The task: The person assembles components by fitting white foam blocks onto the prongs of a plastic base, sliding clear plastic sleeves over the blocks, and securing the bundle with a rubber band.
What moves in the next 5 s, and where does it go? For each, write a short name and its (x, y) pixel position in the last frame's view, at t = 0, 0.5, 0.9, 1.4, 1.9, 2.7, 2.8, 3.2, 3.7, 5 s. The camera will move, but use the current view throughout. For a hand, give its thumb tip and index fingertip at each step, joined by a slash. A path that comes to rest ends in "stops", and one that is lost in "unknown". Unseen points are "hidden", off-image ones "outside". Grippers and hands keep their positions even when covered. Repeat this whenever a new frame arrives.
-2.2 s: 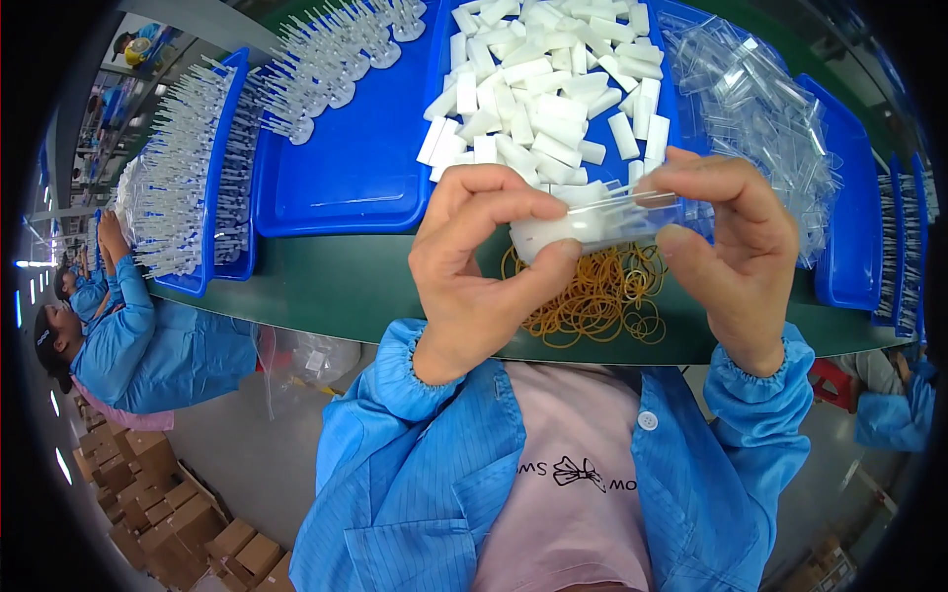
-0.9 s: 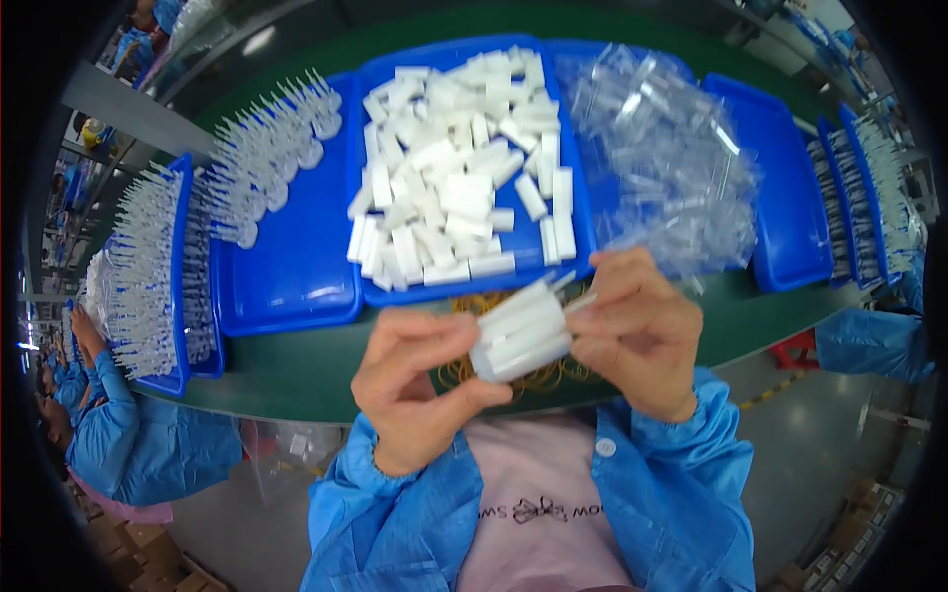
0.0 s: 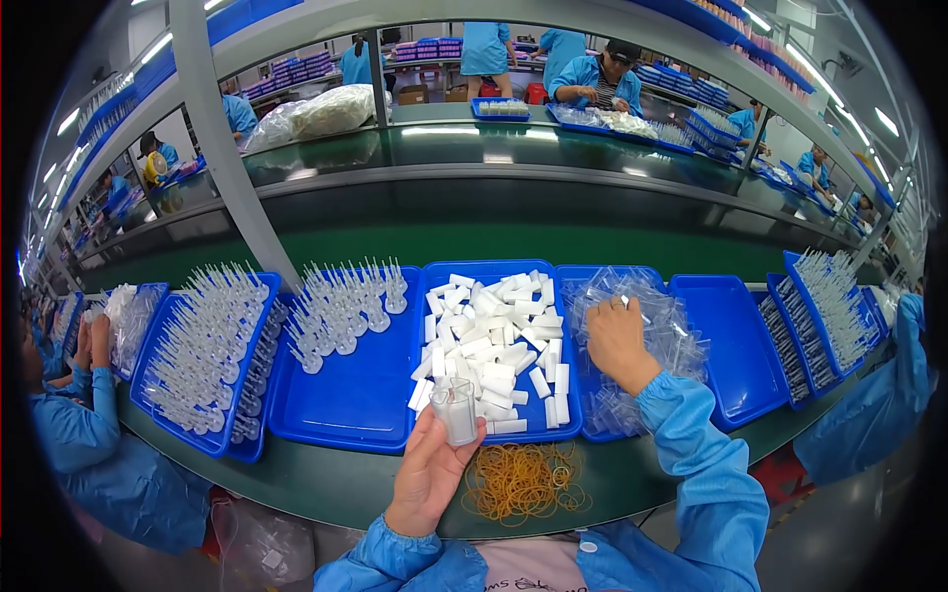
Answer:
pronged base filled with white foam blocks: (456, 410) (475, 418) (495, 423) (498, 434) (495, 433) (492, 430) (491, 428) (492, 434) (493, 437) (550, 438)
clear plastic sleeve: hidden (562, 359) (554, 380) (543, 411) (547, 412) (535, 419) (533, 420) (527, 421) (526, 425) (563, 448)
left hand: (445, 425)/(449, 389) (466, 437)/(463, 405) (479, 439)/(481, 407) (504, 456)/(491, 425) (505, 454)/(493, 426) (501, 449)/(492, 431) (503, 448)/(494, 430) (501, 450)/(493, 432) (508, 449)/(500, 434) (532, 476)/(515, 429)
right hand: (594, 331)/(597, 319) (578, 362)/(564, 358) (567, 382)/(560, 347) (554, 415)/(544, 380) (562, 415)/(552, 384) (539, 409)/(543, 399) (538, 408)/(543, 400) (535, 408)/(535, 404) (537, 412)/(550, 406) (582, 444)/(602, 436)

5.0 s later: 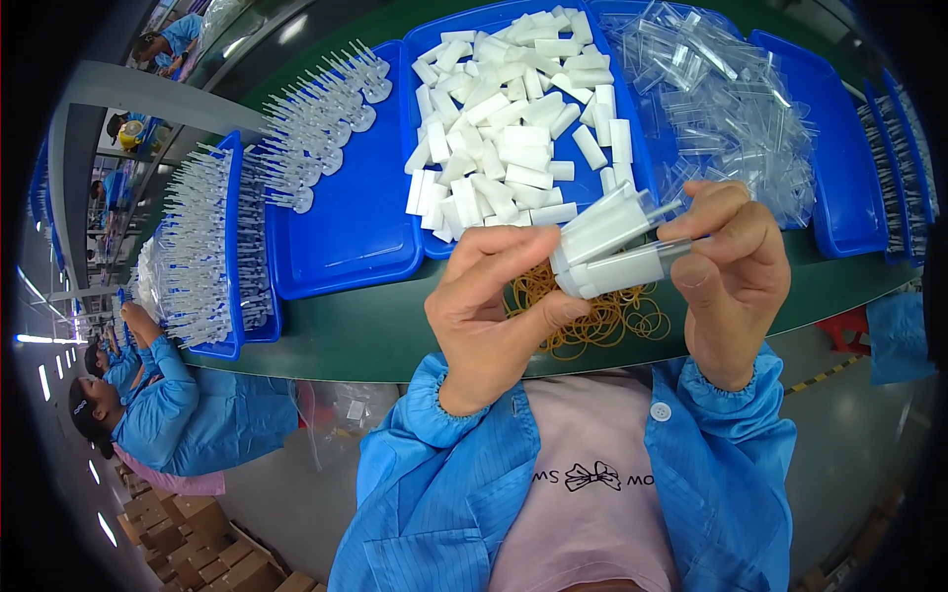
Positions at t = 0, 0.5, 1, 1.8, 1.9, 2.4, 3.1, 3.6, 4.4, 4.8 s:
pronged base filled with white foam blocks: (607, 249) (614, 251) (518, 251) (588, 313) (587, 335) (600, 353) (496, 284) (568, 309) (594, 284) (592, 291)
yellow rubber band: hidden hidden hidden (624, 290) (658, 306) (630, 274) (584, 314) (589, 280) (587, 297) (597, 301)
left hand: (584, 308)/(549, 234) (598, 314)/(564, 230) (558, 263)/(522, 179) (613, 343)/(612, 268) (617, 368)/(617, 329) (614, 396)/(626, 356) (450, 278)/(502, 249) (581, 392)/(553, 218) (602, 329)/(529, 187) (589, 359)/(478, 191)
right hand: (661, 264)/(695, 254) (649, 269)/(687, 262) (623, 265)/(629, 231) (645, 282)/(646, 280) (687, 273)/(674, 277) (667, 221)/(658, 240) (664, 445)/(653, 426) (611, 342)/(597, 225) (593, 329)/(591, 277) (623, 380)/(619, 216)

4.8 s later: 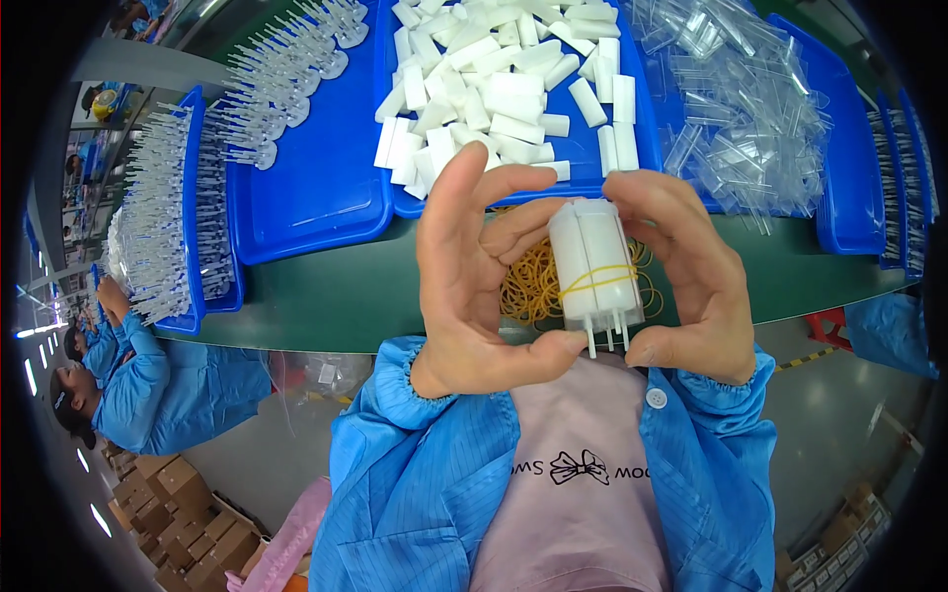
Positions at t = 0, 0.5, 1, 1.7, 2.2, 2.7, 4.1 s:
pronged base filled with white foam blocks: (594, 266) (596, 302) (579, 285) (549, 277) (555, 277) (555, 273) (382, 195)
yellow rubber band: (598, 280) (609, 320) (591, 300) (573, 287) (578, 285) (576, 291) hidden
left hand: (584, 345)/(460, 138) (581, 393)/(544, 189) (563, 374)/(497, 153) (553, 376)/(514, 150) (557, 351)/(545, 168) (566, 309)/(517, 142) (428, 187)/(402, 84)
right hand: (622, 371)/(628, 181) (618, 357)/(624, 232) (605, 361)/(640, 201) (597, 327)/(635, 199) (591, 314)/(615, 216) (586, 318)/(616, 212) (605, 324)/(612, 225)

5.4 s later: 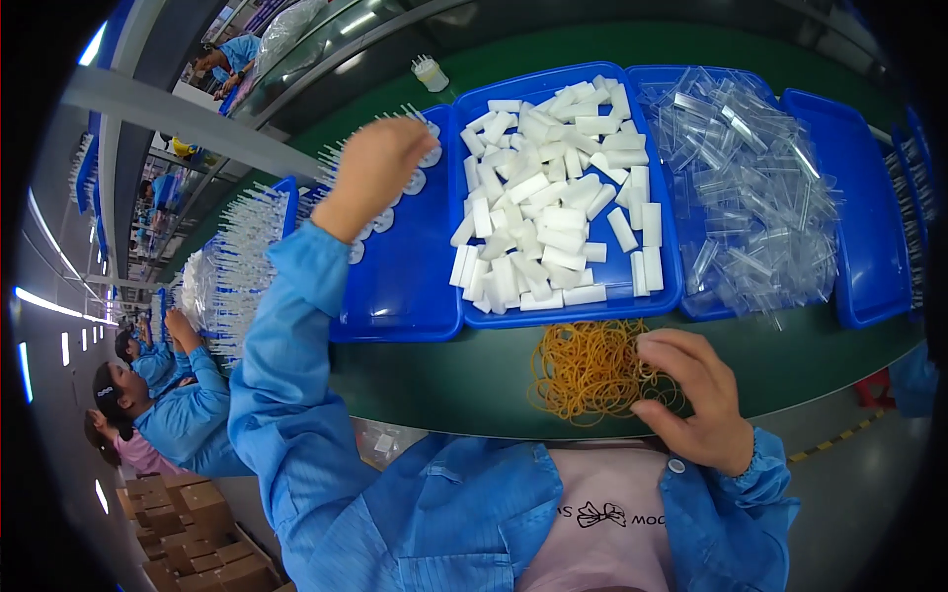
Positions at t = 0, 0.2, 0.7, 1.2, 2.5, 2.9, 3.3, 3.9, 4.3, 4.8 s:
white pronged plastic base: hidden hidden (398, 178) (414, 294) (564, 406) (585, 413) (580, 418) (561, 384) (532, 366) (540, 359)
white foam block: hidden hidden hidden hidden (647, 331) (641, 366) (638, 379) (576, 366) (543, 342) (558, 344)
left hand: (427, 140)/(422, 132) (427, 165)/(425, 149) (403, 178)/(407, 156) (413, 316)/(404, 295) (533, 418)/(539, 398) (562, 428)/(572, 402) (564, 438)/(565, 411) (548, 406)/(541, 378) (521, 384)/(502, 358) (534, 379)/(529, 365)
right hand: (639, 409)/(644, 350) (663, 407)/(665, 352) (506, 68)/(504, 67) (519, 104)/(513, 98) (669, 322)/(660, 283) (658, 355)/(655, 329) (655, 367)/(660, 352) (615, 350)/(612, 315) (597, 192)/(586, 177) (601, 250)/(589, 211)

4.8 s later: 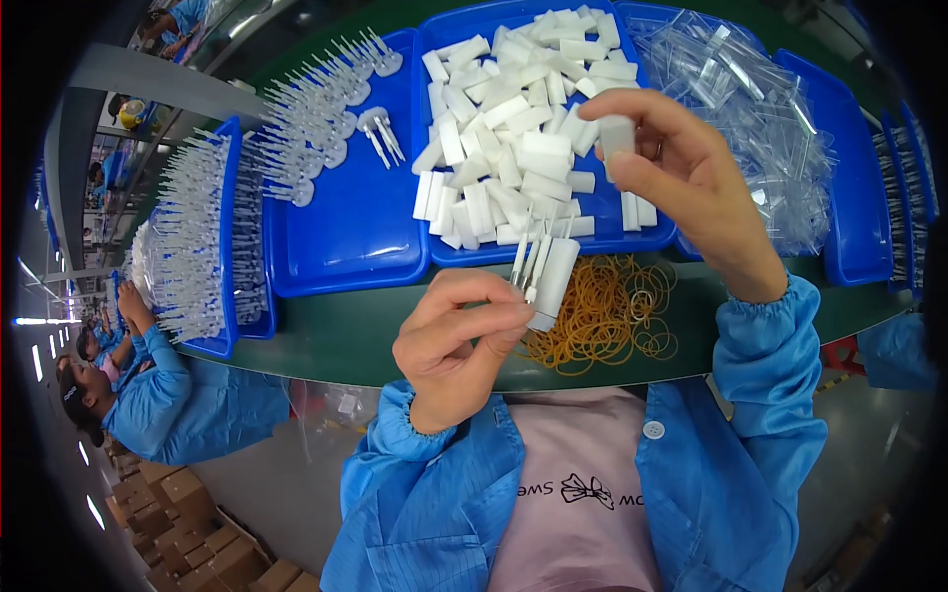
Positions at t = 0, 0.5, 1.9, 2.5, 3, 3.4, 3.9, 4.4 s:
white pronged plastic base: (533, 296) (559, 300) (549, 290) (553, 299) (547, 285) (478, 263) (496, 262) (512, 271)
white foam block: (554, 278) (582, 283) hidden hidden hidden hidden hidden hidden
white foam block: (616, 144) (599, 167) (586, 252) (589, 276) (561, 250) (491, 231) hidden hidden
left hand: (525, 320)/(521, 304) (554, 338)/(559, 325) (550, 318)/(503, 248) (555, 322)/(500, 244) (535, 315)/(514, 274) (469, 286)/(448, 258) (477, 276)/(475, 250) (488, 281)/(494, 256)
right hand: (607, 169)/(592, 126) (608, 161)/(576, 124) (602, 219)/(591, 212) (616, 245)/(605, 233) (608, 198)/(591, 171) (555, 179)/(554, 153) (565, 192)/(554, 173) (573, 187)/(552, 163)

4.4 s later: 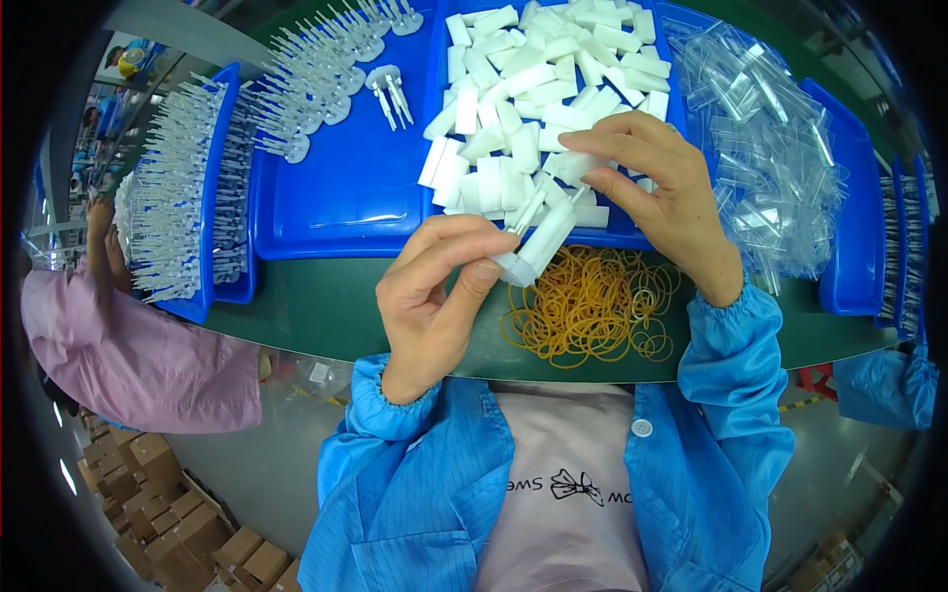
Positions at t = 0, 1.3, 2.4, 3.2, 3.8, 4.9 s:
white pronged plastic base: (523, 255) (469, 214) (503, 247) (545, 273) (550, 279) (554, 263)
white foam block: hidden hidden (584, 138) (609, 173) (608, 208) (574, 242)
left hand: (496, 262)/(506, 237) (459, 239)/(446, 205) (484, 261)/(487, 233) (514, 304)/(548, 285) (520, 322)/(560, 302) (532, 274)/(521, 247)
right hand: (594, 175)/(577, 147) (599, 151)/(598, 130) (598, 142)/(582, 125) (625, 159)/(598, 156) (632, 185)/(610, 172) (604, 234)/(596, 215)

